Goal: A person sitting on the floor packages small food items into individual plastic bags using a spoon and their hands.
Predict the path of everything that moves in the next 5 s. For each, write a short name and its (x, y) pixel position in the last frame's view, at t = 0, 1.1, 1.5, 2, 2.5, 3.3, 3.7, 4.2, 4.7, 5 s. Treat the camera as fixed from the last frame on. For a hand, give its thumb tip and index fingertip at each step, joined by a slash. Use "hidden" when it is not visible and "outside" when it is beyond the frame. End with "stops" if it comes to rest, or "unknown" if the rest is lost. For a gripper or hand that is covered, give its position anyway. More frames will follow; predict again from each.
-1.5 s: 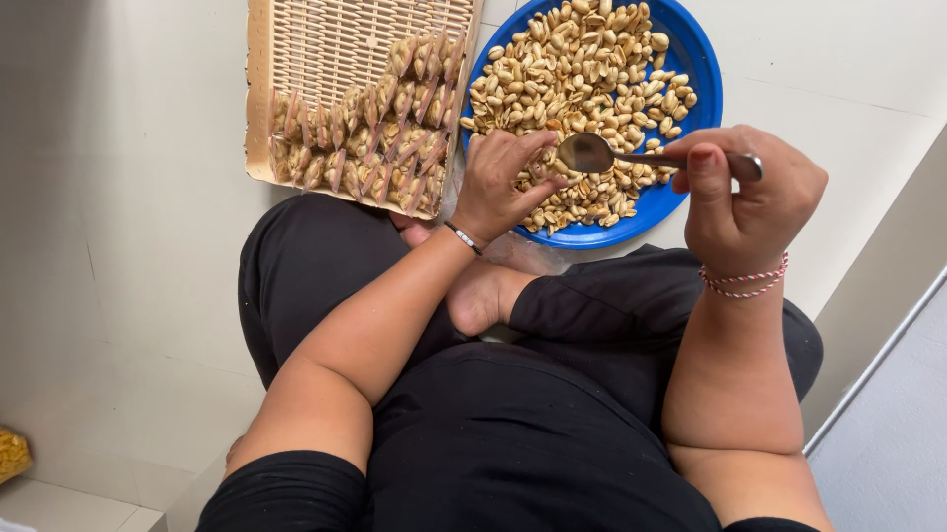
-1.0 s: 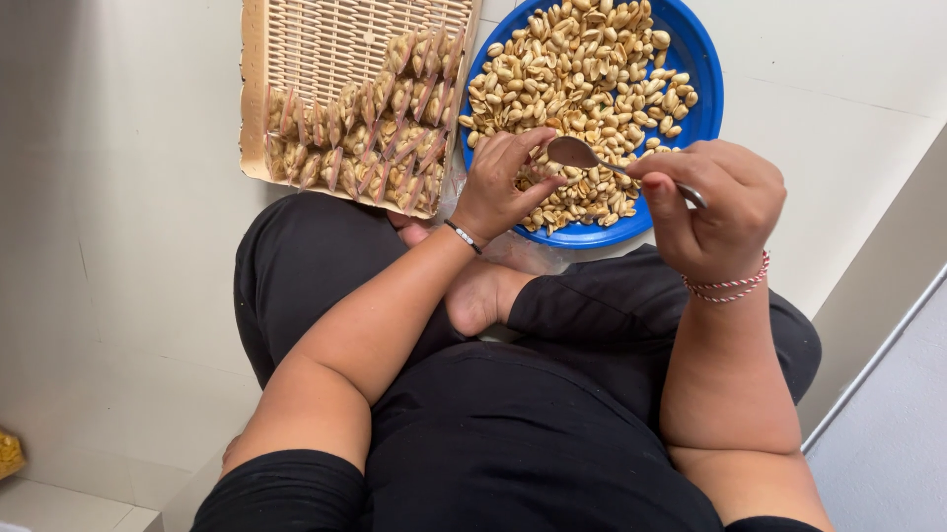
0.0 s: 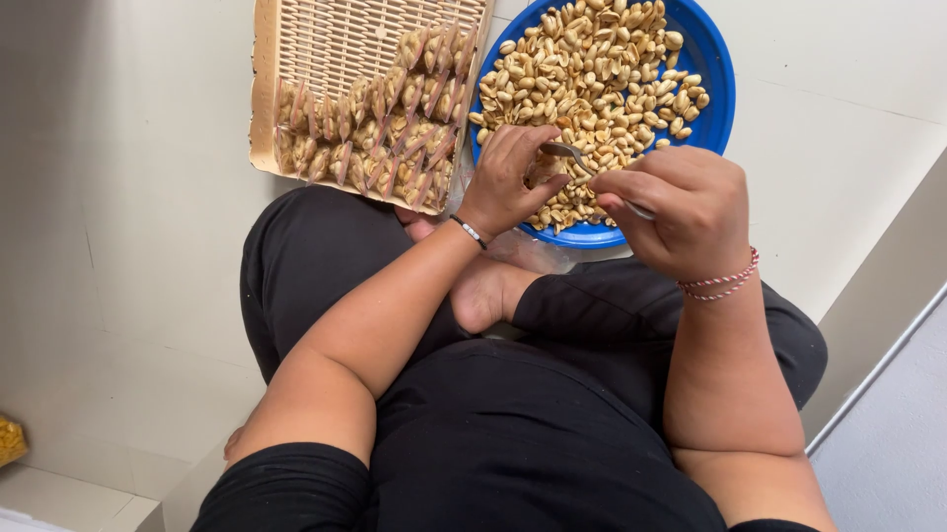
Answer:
metal spoon: (595, 177) (708, 120) (683, 139) (673, 148) stops
small clear zip bag: (546, 166) (544, 179) (534, 180) (539, 184) (546, 179) (550, 190) (548, 182) (552, 183) (562, 158) (551, 155)
left hand: (575, 176)/(560, 128) (535, 171)/(541, 165) (533, 164)/(525, 164) (543, 166)/(539, 161) (553, 180)/(553, 168) (549, 181)/(556, 168) (544, 165)/(546, 159) (556, 164)/(559, 157) (558, 177)/(553, 152) (554, 171)/(545, 135)
right hand: (609, 193)/(594, 188) (793, 82)/(752, 97) (746, 123)/(744, 140) (636, 152)/(631, 136) (563, 163)/(560, 163) (565, 183)/(566, 179) (564, 177)/(566, 173) (562, 174)/(567, 169) (581, 147)/(581, 149) (558, 171)/(568, 152)

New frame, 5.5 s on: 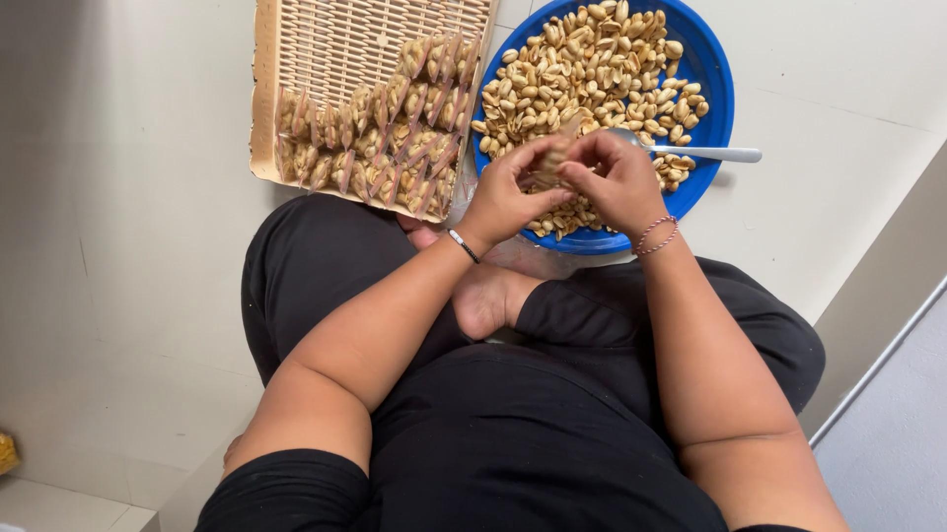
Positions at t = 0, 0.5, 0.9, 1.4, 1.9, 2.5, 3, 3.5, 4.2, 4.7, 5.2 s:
small clear zip bag: (550, 160) (544, 153) (544, 150) (368, 43) (385, 58) (395, 49) (403, 42) stops
small clear zip bag: hidden hidden hidden hidden hidden hidden (547, 182) (551, 115) (578, 96) (573, 109) (569, 103)
left hand: (574, 199)/(561, 140) (557, 175)/(547, 146) (546, 161)/(549, 146) (361, 47)/(357, 25) (383, 51)/(383, 58) (402, 74)/(386, 94) (517, 173)/(524, 172) (545, 124)/(524, 107) (555, 123)/(550, 120) (556, 131)/(560, 126) (550, 131)/(556, 127)
right hand: (567, 168)/(572, 159) (546, 184)/(569, 187) (554, 185)/(565, 189) (562, 169)/(553, 155) (541, 189)/(535, 178) (497, 222)/(499, 220) (566, 165)/(565, 143) (576, 122)/(580, 123) (564, 133)/(567, 135) stops

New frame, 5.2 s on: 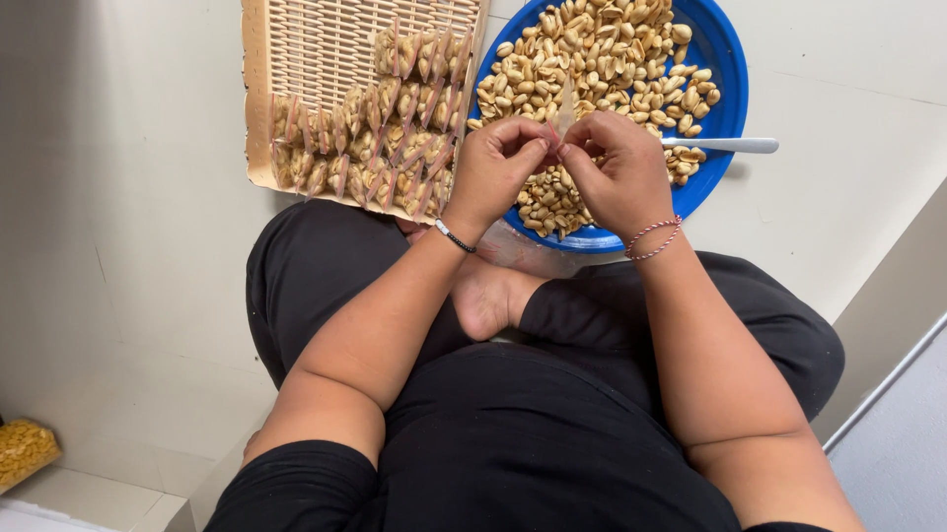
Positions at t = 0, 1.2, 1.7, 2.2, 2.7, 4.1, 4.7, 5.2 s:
metal spoon: (688, 142) (688, 142) (688, 142) (688, 142) (694, 141) (555, 137) (534, 155) (550, 176)
small clear zip bag: (565, 112) (558, 148) (565, 148) (557, 145) (545, 136) (475, 96) (477, 96) (484, 102)
left hand: (546, 141)/(554, 137) (541, 160)/(547, 128) (573, 169)/(579, 107) (569, 160)/(568, 110) (561, 155)/(557, 100) (503, 112)/(478, 57) (506, 114)/(480, 57) (513, 124)/(485, 63)
right hand: (567, 148)/(568, 152) (585, 148)/(593, 157) (586, 148)/(602, 146) (674, 132)/(655, 104) (747, 148)/(768, 135) (574, 175)/(554, 172) (548, 193)/(531, 188) (574, 215)/(554, 212)

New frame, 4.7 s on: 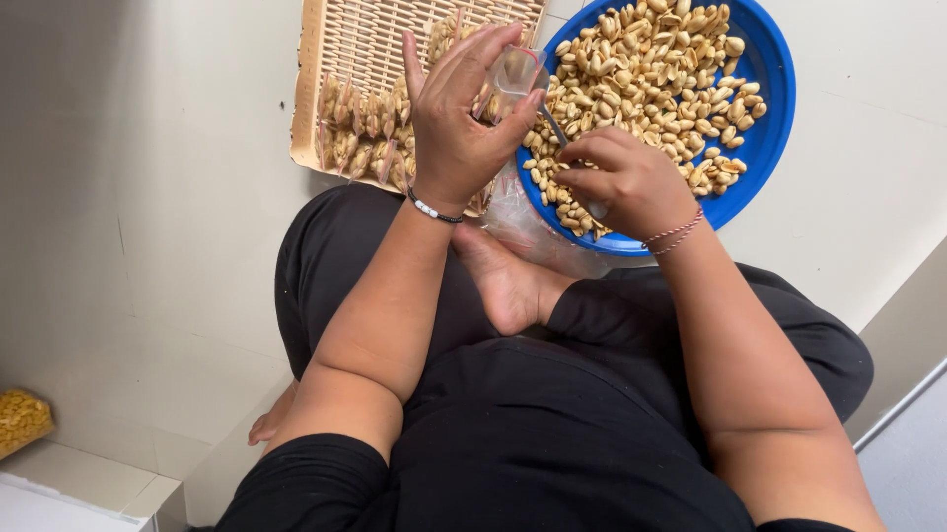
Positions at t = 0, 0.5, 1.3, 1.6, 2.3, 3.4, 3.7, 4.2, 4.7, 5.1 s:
metal spoon: (564, 142) (580, 164) (626, 174) (791, 108) (750, 94) (748, 96) (727, 105) (720, 118) (716, 132) (725, 148)
small clear zip bag: (513, 75) (521, 82) (540, 91) (579, 130) (584, 141) (581, 141) (585, 142) stops
left hand: (541, 97)/(521, 34) (548, 107)/(526, 40) (558, 112)/(546, 48) (594, 143)/(599, 90) (599, 153)/(605, 106) (591, 155)/(591, 107) (591, 158)/(595, 110) (593, 156)/(596, 108) (599, 159)/(607, 106) (602, 157)/(604, 107)
right hand: (575, 182)/(558, 176) (602, 205)/(582, 200) (646, 201)/(632, 204) (819, 106)/(811, 102) (799, 61)/(752, 86) (791, 60)/(754, 78) (762, 70)/(727, 92) (741, 93)/(721, 110) (739, 108)/(726, 115) (748, 132)/(729, 136)

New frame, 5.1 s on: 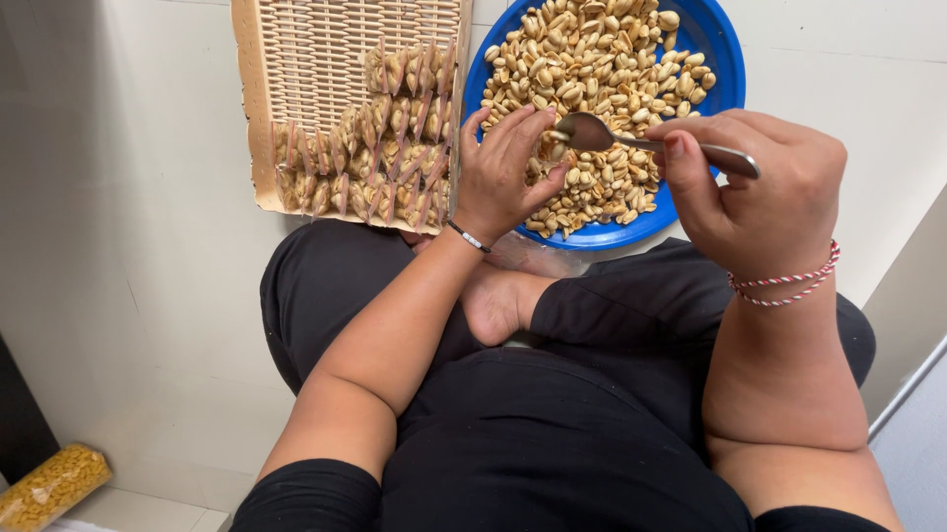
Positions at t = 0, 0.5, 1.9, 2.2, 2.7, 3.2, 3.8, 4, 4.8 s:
metal spoon: (648, 145) (617, 155) (730, 60) (687, 76) (692, 84) (589, 149) (597, 166) (610, 170) (556, 185)
left hand: (563, 161)/(552, 114) (559, 164)/(555, 122) (564, 165)/(548, 98) (569, 170)/(552, 106) (557, 163)/(545, 98) stops
right hand: (670, 125)/(656, 130) (639, 147)/(632, 146) (780, 16)/(746, 42) (725, 35)/(691, 62) (761, 26)/(722, 50) (625, 121)/(620, 124) (647, 139)/(637, 138) (666, 142)/(654, 143) (594, 183)/(592, 175)

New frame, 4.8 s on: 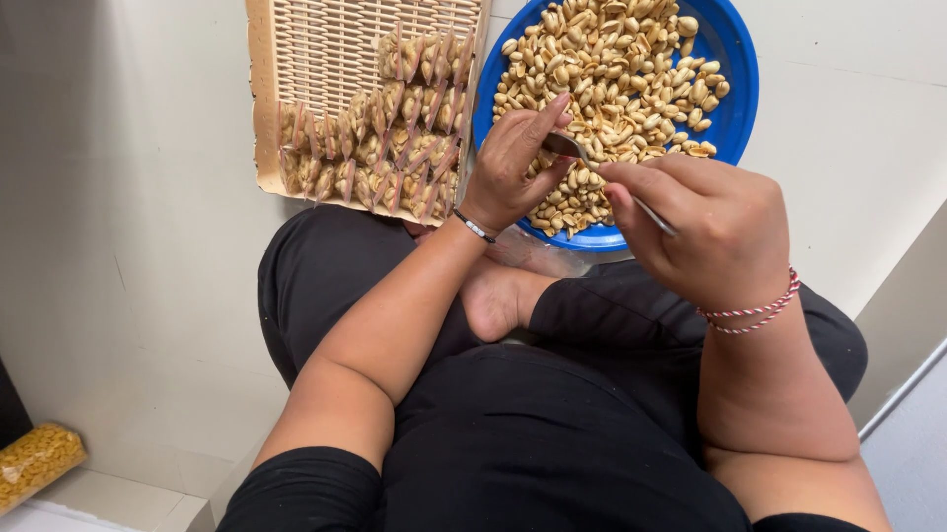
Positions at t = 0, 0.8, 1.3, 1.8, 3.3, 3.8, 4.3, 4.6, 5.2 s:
metal spoon: (604, 174) (669, 137) (603, 182) (606, 158) stops
small clear zip bag: (550, 155) (544, 140) (535, 155) (557, 161) (567, 160) (567, 141) (573, 156) (570, 135) (561, 121)
left hand: (567, 158)/(564, 97) (550, 134)/(551, 115) (520, 134)/(526, 135) (556, 150)/(555, 136) (590, 182)/(581, 123) (568, 149)/(562, 121) (559, 139)/(554, 128) (560, 145)/(551, 112) (557, 142)/(546, 121)
right hand: (616, 180)/(615, 171) (675, 135)/(670, 129) (602, 194)/(609, 178) (576, 153)/(577, 152) (582, 140)/(593, 133) (572, 177)/(587, 158) (595, 160)/(593, 144) (582, 155)/(595, 136) (589, 140)/(586, 111)

